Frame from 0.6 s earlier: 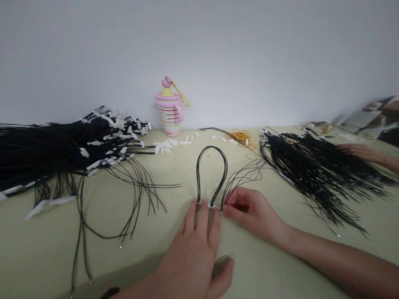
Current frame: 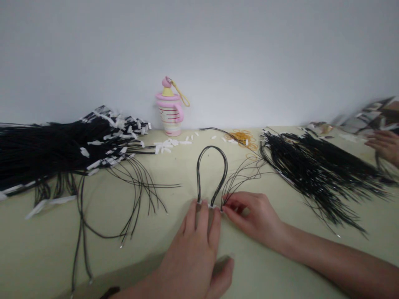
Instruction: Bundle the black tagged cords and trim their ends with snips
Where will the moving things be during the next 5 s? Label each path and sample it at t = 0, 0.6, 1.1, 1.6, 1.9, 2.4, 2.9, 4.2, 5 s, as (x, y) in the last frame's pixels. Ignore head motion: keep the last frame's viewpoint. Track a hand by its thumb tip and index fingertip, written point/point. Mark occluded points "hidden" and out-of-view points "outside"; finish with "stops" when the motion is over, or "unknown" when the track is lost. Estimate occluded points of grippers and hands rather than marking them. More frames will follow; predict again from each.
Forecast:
looped black cord bundle with white connectors: (215, 190) (215, 191) (216, 192) (218, 191) (219, 189) (219, 189) (218, 190) (218, 196) (216, 201)
right hand: (226, 209)/(225, 209) (224, 207)/(229, 205) (222, 207)/(229, 206) (256, 157)/(253, 160) (275, 142)/(273, 143) (284, 139)/(284, 136) (285, 137)/(281, 137) (263, 237)/(244, 218) (216, 191)/(206, 187)

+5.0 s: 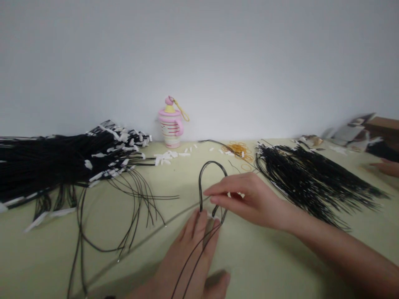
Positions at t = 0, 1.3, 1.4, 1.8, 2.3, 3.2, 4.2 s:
right hand: (213, 202)/(204, 198) (259, 130)/(249, 128) (265, 126)/(254, 119) (219, 195)/(221, 200) (218, 196)/(226, 201) (217, 199)/(223, 203) (222, 205)/(222, 211)

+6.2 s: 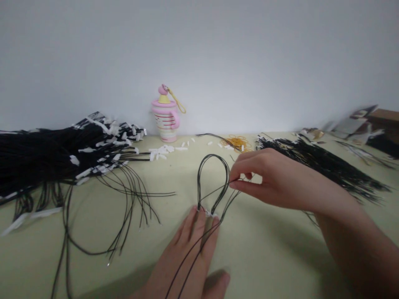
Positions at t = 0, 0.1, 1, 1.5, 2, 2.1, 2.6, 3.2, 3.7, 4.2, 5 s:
left hand: (215, 273)/(217, 227) (215, 271)/(217, 225) (220, 265)/(220, 226) (215, 271)/(217, 226) (222, 268)/(228, 221) (215, 265)/(219, 223) (216, 274)/(218, 229) (219, 275)/(216, 227) (219, 274)/(218, 225) (218, 272)/(221, 225) (219, 279)/(218, 231)
right hand: (233, 184)/(232, 187) (224, 187)/(223, 191) (217, 195)/(223, 203) (244, 167)/(234, 159) (235, 169)/(234, 165) (235, 170)/(235, 166) (248, 159)/(247, 160) (252, 185)/(249, 182) (213, 198)/(215, 197) (210, 201)/(215, 196) (208, 204)/(210, 210)

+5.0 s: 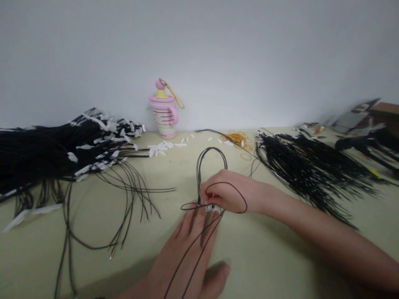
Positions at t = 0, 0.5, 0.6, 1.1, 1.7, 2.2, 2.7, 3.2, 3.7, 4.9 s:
left hand: (219, 270)/(218, 225) (219, 264)/(219, 219) (219, 263)/(219, 218) (219, 264)/(217, 217) (220, 264)/(218, 219) (219, 267)/(218, 221) (221, 264)/(218, 219) (220, 263)/(218, 217) (219, 267)/(218, 222) (219, 268)/(222, 223)
right hand: (208, 199)/(210, 205) (211, 199)/(210, 205) (211, 200)/(210, 205) (209, 201)/(209, 207) (211, 201)/(215, 208) (209, 201)/(208, 205) (210, 199)/(205, 202) (211, 200)/(207, 205) (210, 201)/(204, 205) (250, 208)/(241, 196)

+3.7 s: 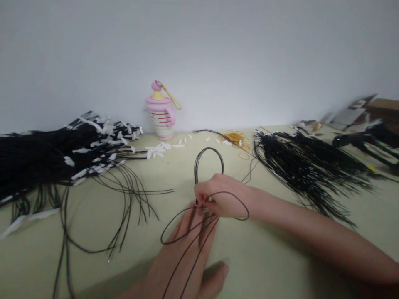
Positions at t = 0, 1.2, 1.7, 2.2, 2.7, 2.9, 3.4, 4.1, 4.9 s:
looped black cord bundle with white connectors: (206, 208) (210, 203) (197, 203) (193, 202) (197, 204) (205, 205) (206, 204) (196, 205) (196, 206)
left hand: (218, 267)/(215, 222) (218, 268)/(219, 223) (217, 266)/(216, 225) (220, 264)/(218, 231) (223, 264)/(217, 218) stops
right hand: (207, 201)/(202, 206) (246, 207)/(238, 195) (198, 229)/(199, 240) (199, 229)/(198, 235) (207, 216)/(198, 220) (213, 198)/(211, 206) (210, 193)/(208, 199) (204, 209)/(197, 213) (210, 234)/(202, 237)

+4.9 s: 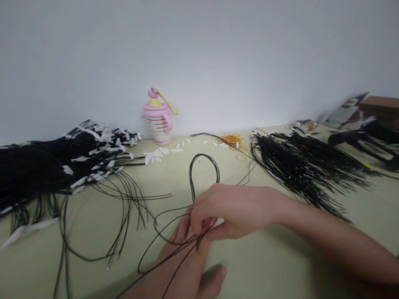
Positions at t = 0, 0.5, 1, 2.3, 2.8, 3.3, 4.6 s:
looped black cord bundle with white connectors: (193, 210) (196, 210) (199, 210) (192, 210) (210, 207) stops
right hand: (206, 237)/(199, 240) (209, 227)/(196, 236) (211, 220)/(204, 223) (202, 241)/(196, 241) (257, 112)/(243, 111) (217, 177)/(215, 183) (217, 194)/(223, 204)

